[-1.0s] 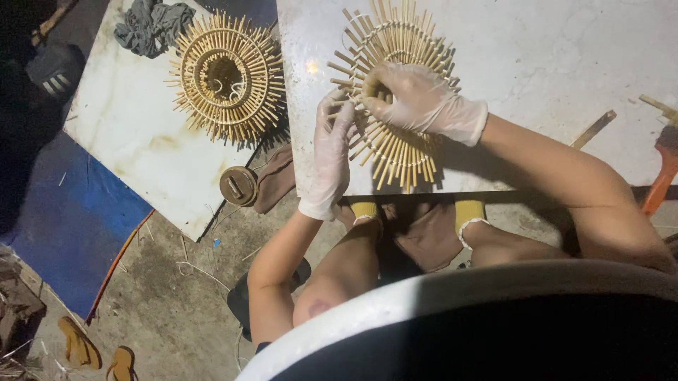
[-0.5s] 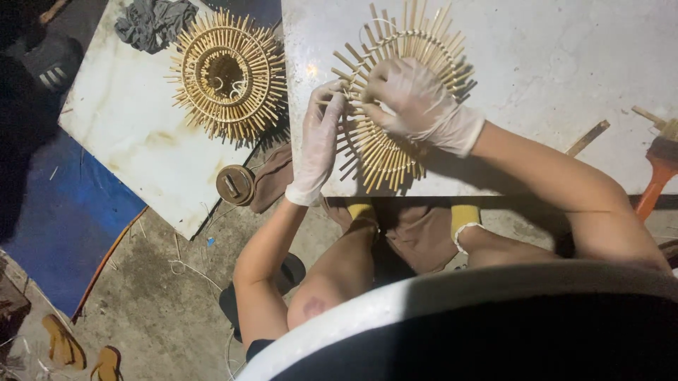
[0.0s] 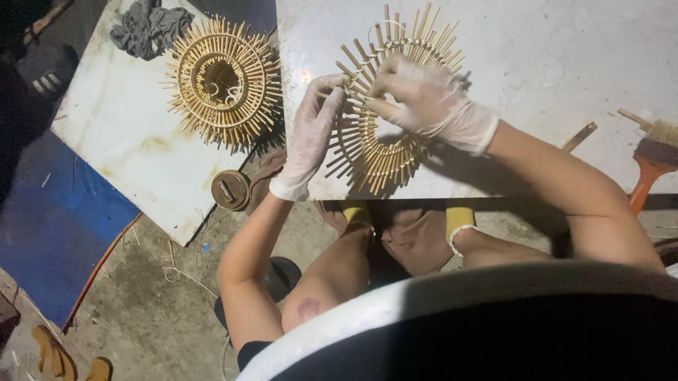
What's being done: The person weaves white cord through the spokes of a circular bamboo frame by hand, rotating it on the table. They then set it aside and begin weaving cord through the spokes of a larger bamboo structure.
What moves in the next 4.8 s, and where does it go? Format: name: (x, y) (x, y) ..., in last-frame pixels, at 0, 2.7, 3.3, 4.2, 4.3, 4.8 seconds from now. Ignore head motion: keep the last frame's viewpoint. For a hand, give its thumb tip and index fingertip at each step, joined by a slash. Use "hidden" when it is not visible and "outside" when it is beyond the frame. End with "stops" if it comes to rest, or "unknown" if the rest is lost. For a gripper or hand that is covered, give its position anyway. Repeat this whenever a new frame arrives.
circular bamboo spoke frame woven with white cord: (394, 104) (413, 135) (394, 102) (401, 113) (397, 115) (393, 117)
left hand: (339, 93)/(346, 82) (348, 104)/(356, 96) (343, 96)/(349, 77) (354, 102)/(357, 81) (348, 101)/(354, 80) (347, 101)/(353, 83)
right hand: (371, 105)/(380, 93) (380, 56)/(383, 46) (369, 86)/(378, 86) (390, 85)/(394, 94) (394, 74)/(397, 82) (388, 86)/(384, 68)

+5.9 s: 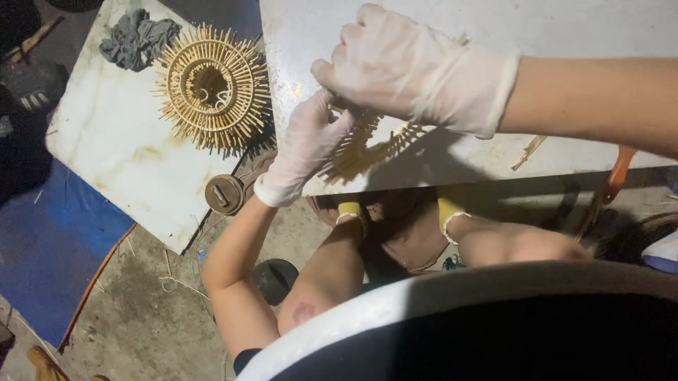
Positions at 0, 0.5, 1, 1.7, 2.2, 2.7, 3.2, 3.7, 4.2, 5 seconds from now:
circular bamboo spoke frame woven with white cord: (381, 122) (411, 135) (367, 128) (373, 109) (373, 115) stops
left hand: (355, 112)/(354, 98) (382, 144)/(388, 118) (322, 113)/(329, 111) (321, 117)/(333, 113) (329, 126)/(323, 111) (329, 124)/(325, 112) (333, 125)/(331, 109) (329, 122)/(328, 109) (334, 122)/(331, 109) (339, 124)/(339, 110)

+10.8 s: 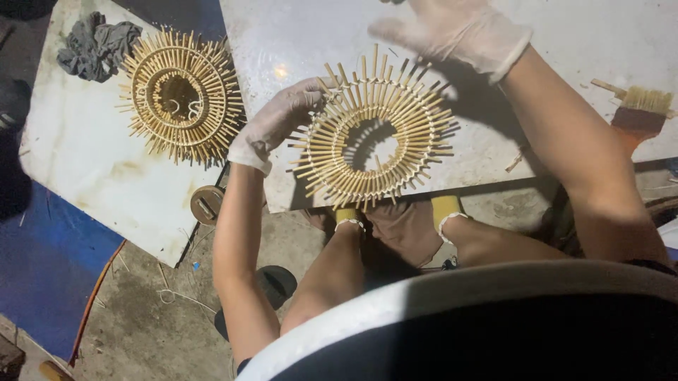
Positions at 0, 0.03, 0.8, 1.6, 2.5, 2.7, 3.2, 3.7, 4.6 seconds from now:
circular bamboo spoke frame woven with white cord: (372, 140) (371, 140) (347, 45) (337, 56) (340, 65) stops
left hand: (321, 96)/(336, 86) (322, 94)/(338, 85) (369, 173)/(374, 164) (334, 116)/(348, 110) (338, 127)/(351, 122) (336, 128)/(348, 122) (341, 127)/(353, 119) (337, 126)/(349, 120) (335, 126)/(345, 121)
right hand: (370, 36)/(383, 7) (370, 36)/(383, 7) (392, 95)/(391, 85) (383, 132)/(380, 137) (380, 93)/(364, 84) (372, 98)/(359, 88) (367, 104)/(363, 98) (375, 113)/(361, 102) (371, 114)/(362, 106)

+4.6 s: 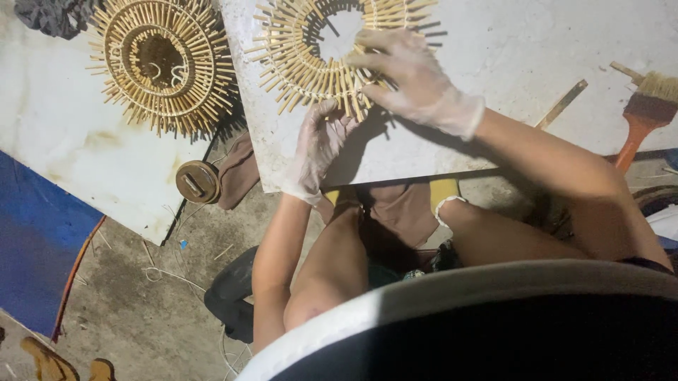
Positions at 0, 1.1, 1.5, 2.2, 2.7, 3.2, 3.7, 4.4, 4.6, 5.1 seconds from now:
circular bamboo spoke frame woven with white cord: (337, 32) (327, 41) (323, 44) (321, 44) (318, 41) (319, 42) (313, 38) (287, 29) (273, 25) (265, 27)
left hand: (329, 102)/(341, 96) (328, 115)/(338, 106) (311, 112)/(327, 106) (335, 107)/(342, 94) (331, 107)/(339, 96) (330, 108)/(339, 99) (316, 103)/(329, 96) (316, 103)/(325, 90) (308, 109)/(318, 96) (322, 113)/(328, 97)
right hand: (372, 91)/(361, 82) (372, 82)/(361, 79) (370, 79)/(358, 70) (362, 102)/(348, 94) (361, 89)/(354, 86) (361, 94)/(354, 92) (368, 120)/(371, 113) (366, 102)/(360, 114) (364, 104)/(359, 105) (337, 83)/(338, 74)

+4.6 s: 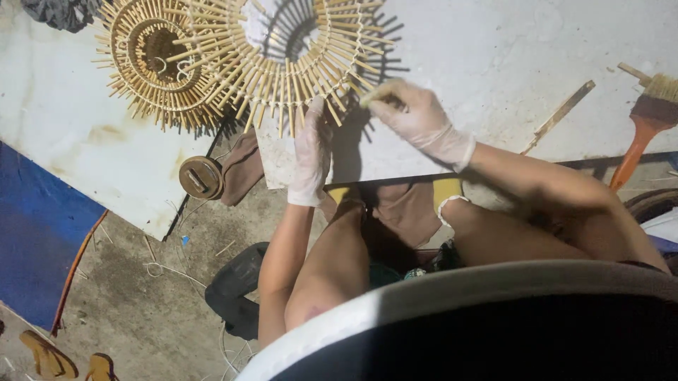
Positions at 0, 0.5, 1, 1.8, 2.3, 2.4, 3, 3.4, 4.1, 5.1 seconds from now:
circular bamboo spoke frame woven with white cord: (282, 23) (275, 25) (280, 31) (294, 33) (302, 35) (307, 35) (301, 35) (303, 36) (295, 43) (313, 19)
left hand: (315, 108)/(324, 95) (329, 111)/(334, 96) (335, 124)/(339, 106) (341, 121)/(341, 102) (344, 121)/(345, 106) (344, 124)/(345, 105) (343, 115)/(345, 104) (341, 110)/(345, 101) (332, 114)/(339, 102) (339, 132)/(339, 102)
right hand: (371, 104)/(366, 105) (345, 82)/(346, 73) (356, 88)/(362, 84) (361, 94)/(369, 92) (370, 95)/(376, 91) (370, 95)/(377, 93) (365, 93)/(373, 89) (362, 90)/(370, 87) (358, 92)/(362, 85) (374, 72)/(382, 66)

